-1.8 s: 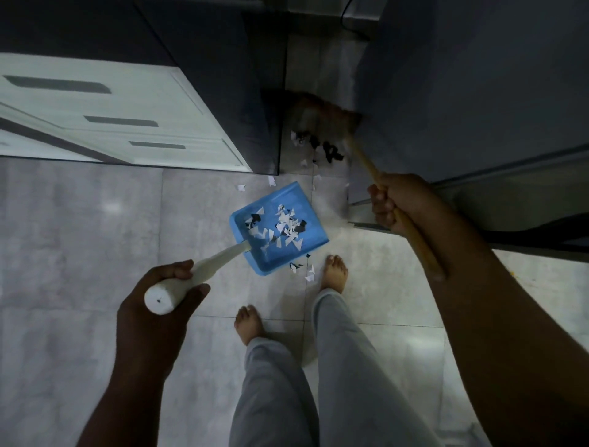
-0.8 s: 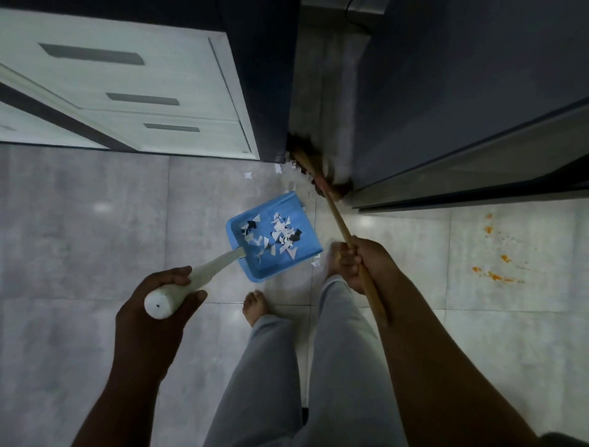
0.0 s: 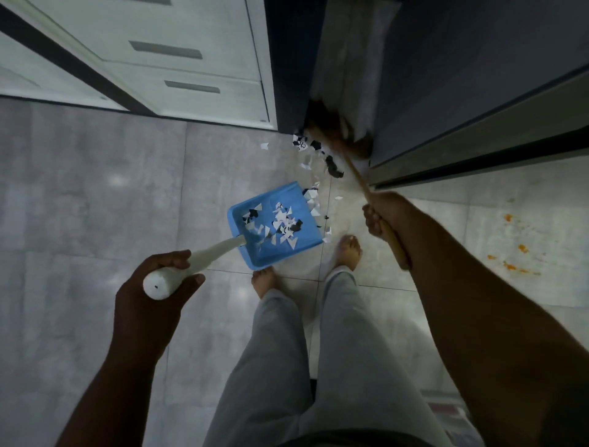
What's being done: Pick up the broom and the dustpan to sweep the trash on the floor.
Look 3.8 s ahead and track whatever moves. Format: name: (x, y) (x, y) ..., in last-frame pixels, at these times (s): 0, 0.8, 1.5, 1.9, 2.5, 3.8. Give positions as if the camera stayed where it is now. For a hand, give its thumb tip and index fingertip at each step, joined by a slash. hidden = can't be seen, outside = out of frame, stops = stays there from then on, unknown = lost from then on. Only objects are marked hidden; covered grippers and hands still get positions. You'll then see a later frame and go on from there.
straw broom with wooden handle: (353, 170) (315, 189) (344, 230) (357, 270) (316, 232) (300, 308)
blue dustpan with long white handle: (263, 230) (193, 274) (171, 298) (207, 298) (191, 297) (192, 253)
pile of black and white paper scraps: (281, 226) (210, 267) (190, 289) (225, 291) (210, 292) (209, 256)
left hand: (202, 284)/(188, 266) (117, 321)/(95, 306) (90, 339)/(70, 321) (122, 347)/(104, 329) (107, 325)/(91, 308) (131, 246)/(122, 234)
right hand: (370, 199)/(366, 209) (344, 211)/(343, 223) (393, 266)/(387, 289) (384, 295)/(380, 312) (337, 258)/(332, 272) (317, 350)/(303, 361)

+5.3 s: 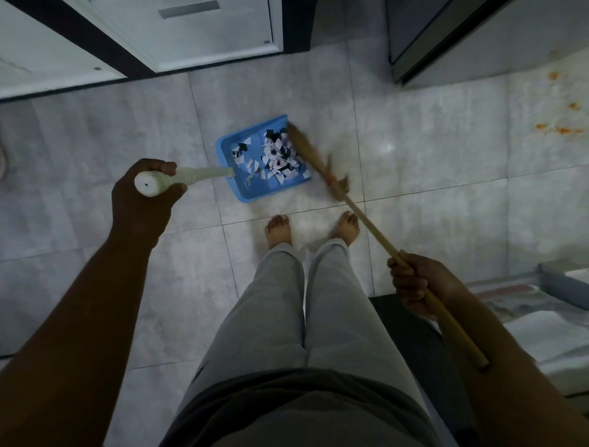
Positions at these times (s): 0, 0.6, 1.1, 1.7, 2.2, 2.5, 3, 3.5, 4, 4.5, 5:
straw broom with wooden handle: (368, 224) (388, 179) (352, 203) (268, 113) (249, 164) (227, 120) (195, 180) (131, 170) (49, 161) (69, 199) (83, 228)
blue dustpan with long white handle: (251, 163) (242, 160) (222, 171) (149, 209) (134, 226) (133, 237) (104, 264) (82, 299) (52, 308) (45, 324) (39, 339)
pile of black and white paper scraps: (274, 159) (253, 161) (233, 167) (157, 200) (139, 219) (137, 229) (105, 255) (84, 291) (54, 299) (45, 316) (37, 333)
left hand: (185, 188)/(173, 171) (174, 191)/(159, 173) (159, 213)/(141, 199) (81, 274)/(52, 274) (82, 289)/(55, 288) (66, 312)/(38, 317) (80, 308)/(76, 310) (61, 369)/(33, 382) (36, 377)/(7, 392) unknown
right hand: (399, 252)/(396, 266) (432, 217)/(424, 230) (394, 224)/(395, 241) (302, 123)/(296, 137) (305, 174)/(305, 195) (268, 123)/(265, 136) (233, 168)/(233, 182) (166, 163)/(157, 171) (85, 138)/(80, 153) unknown

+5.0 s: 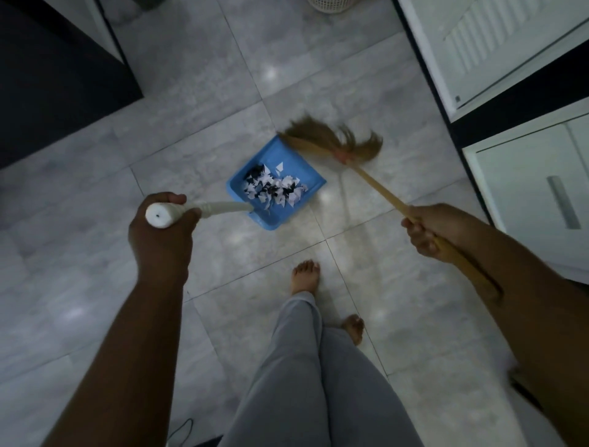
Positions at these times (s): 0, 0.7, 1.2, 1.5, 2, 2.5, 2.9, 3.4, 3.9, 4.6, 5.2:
straw broom with wooden handle: (381, 190) (380, 228) (472, 239) (476, 292) (487, 401) outside outside outside outside outside outside
blue dustpan with long white handle: (266, 191) (253, 226) (277, 222) (326, 220) (396, 271) (410, 307) (404, 318) (376, 400) outside outside outside
pile of black and white paper scraps: (273, 187) (261, 223) (287, 221) (334, 222) (402, 275) (414, 313) (407, 325) (376, 405) outside outside outside
left hand: (203, 211)/(186, 199) (175, 259)/(156, 246) (198, 247)/(184, 230) (248, 223)/(242, 205) (337, 241)/(347, 227) (371, 259)/(380, 239) (381, 264)/(393, 247) (384, 338)/(405, 338) (377, 409)/(394, 403) outside outside
right hand: (408, 214)/(405, 228) (409, 255)/(406, 269) (513, 288)/(510, 302) (477, 324)/(483, 333) outside outside outside outside outside outside outside

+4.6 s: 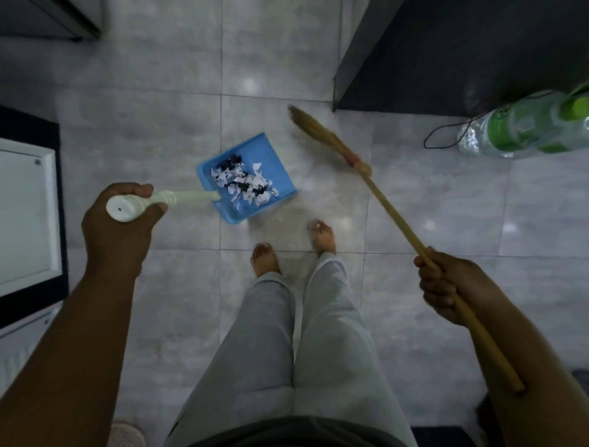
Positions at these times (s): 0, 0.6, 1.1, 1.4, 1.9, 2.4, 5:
straw broom with wooden handle: (387, 206) (362, 210) (375, 189) (352, 125) outside outside outside
blue dustpan with long white handle: (236, 184) (257, 175) (185, 179) (152, 141) outside outside hidden
pile of black and white paper scraps: (245, 182) (266, 173) (196, 177) (164, 136) outside outside hidden
left hand: (164, 205)/(148, 192) (188, 194)/(174, 180) (101, 209)/(69, 194) (18, 174)/outside outside outside unknown
right hand: (427, 250)/(420, 262) (390, 241)/(386, 251) (431, 238)/(426, 260) (406, 179)/(400, 201) outside outside outside

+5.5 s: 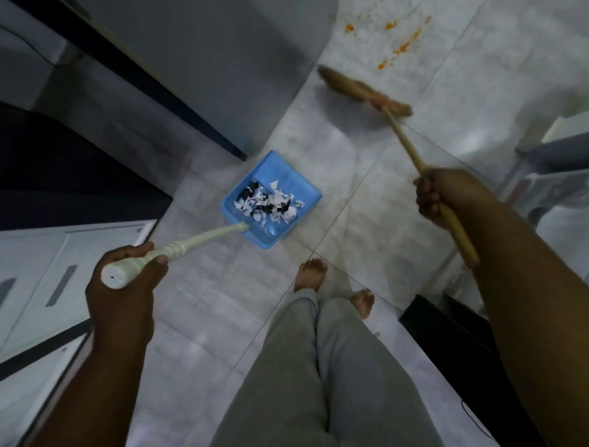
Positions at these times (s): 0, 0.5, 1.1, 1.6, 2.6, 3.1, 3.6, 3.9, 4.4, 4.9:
straw broom with wooden handle: (403, 140) (322, 144) (339, 214) (315, 251) outside outside outside outside hidden hidden
blue dustpan with long white handle: (261, 208) (218, 232) (213, 232) (216, 238) (463, 115) outside outside outside hidden hidden
pile of black and white paper scraps: (269, 205) (223, 227) (217, 227) (219, 231) (483, 110) outside outside outside hidden hidden
left hand: (259, 253)/(245, 243) (309, 264)/(313, 251) (307, 270)/(311, 259) (298, 286)/(304, 271) (294, 118)/(264, 83) outside outside outside unknown
right hand: (428, 176)/(419, 182) (342, 173)/(336, 181) (381, 252)/(379, 272) (352, 277)/(347, 295) outside outside outside outside unknown

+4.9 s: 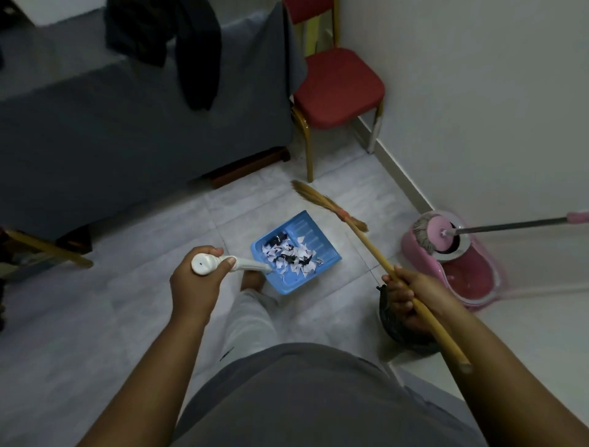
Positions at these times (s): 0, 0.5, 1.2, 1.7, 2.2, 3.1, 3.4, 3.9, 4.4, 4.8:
straw broom with wooden handle: (373, 250) (347, 199) (314, 300) (291, 352) (303, 316) (312, 326) (315, 327) (319, 328) (318, 325) (314, 324)
blue dustpan with long white handle: (286, 258) (282, 160) (312, 200) (353, 219) (410, 212) (433, 232) (433, 227) (436, 235) (430, 251) (443, 266)
pile of black and white paper scraps: (291, 255) (287, 160) (316, 204) (355, 224) (410, 217) (431, 238) (429, 234) (429, 243) (421, 256) (410, 265)
left hand: (231, 260)/(220, 255) (248, 152)/(242, 143) (290, 151)/(291, 138) (352, 155)/(355, 142) (426, 166)/(437, 149) (365, 233)/(376, 234) (389, 243)/(384, 237) (379, 235)/(381, 235) (334, 213)/(353, 212) (332, 211)/(359, 212)
right hand: (392, 267)/(384, 279) (356, 225)/(344, 224) (290, 335)/(273, 324) (266, 369)/(256, 352) (278, 326)/(274, 308) (290, 335)/(285, 318) (294, 336)/(289, 320) (296, 336)/(292, 320) (294, 334)/(289, 317) (290, 334)/(284, 316)

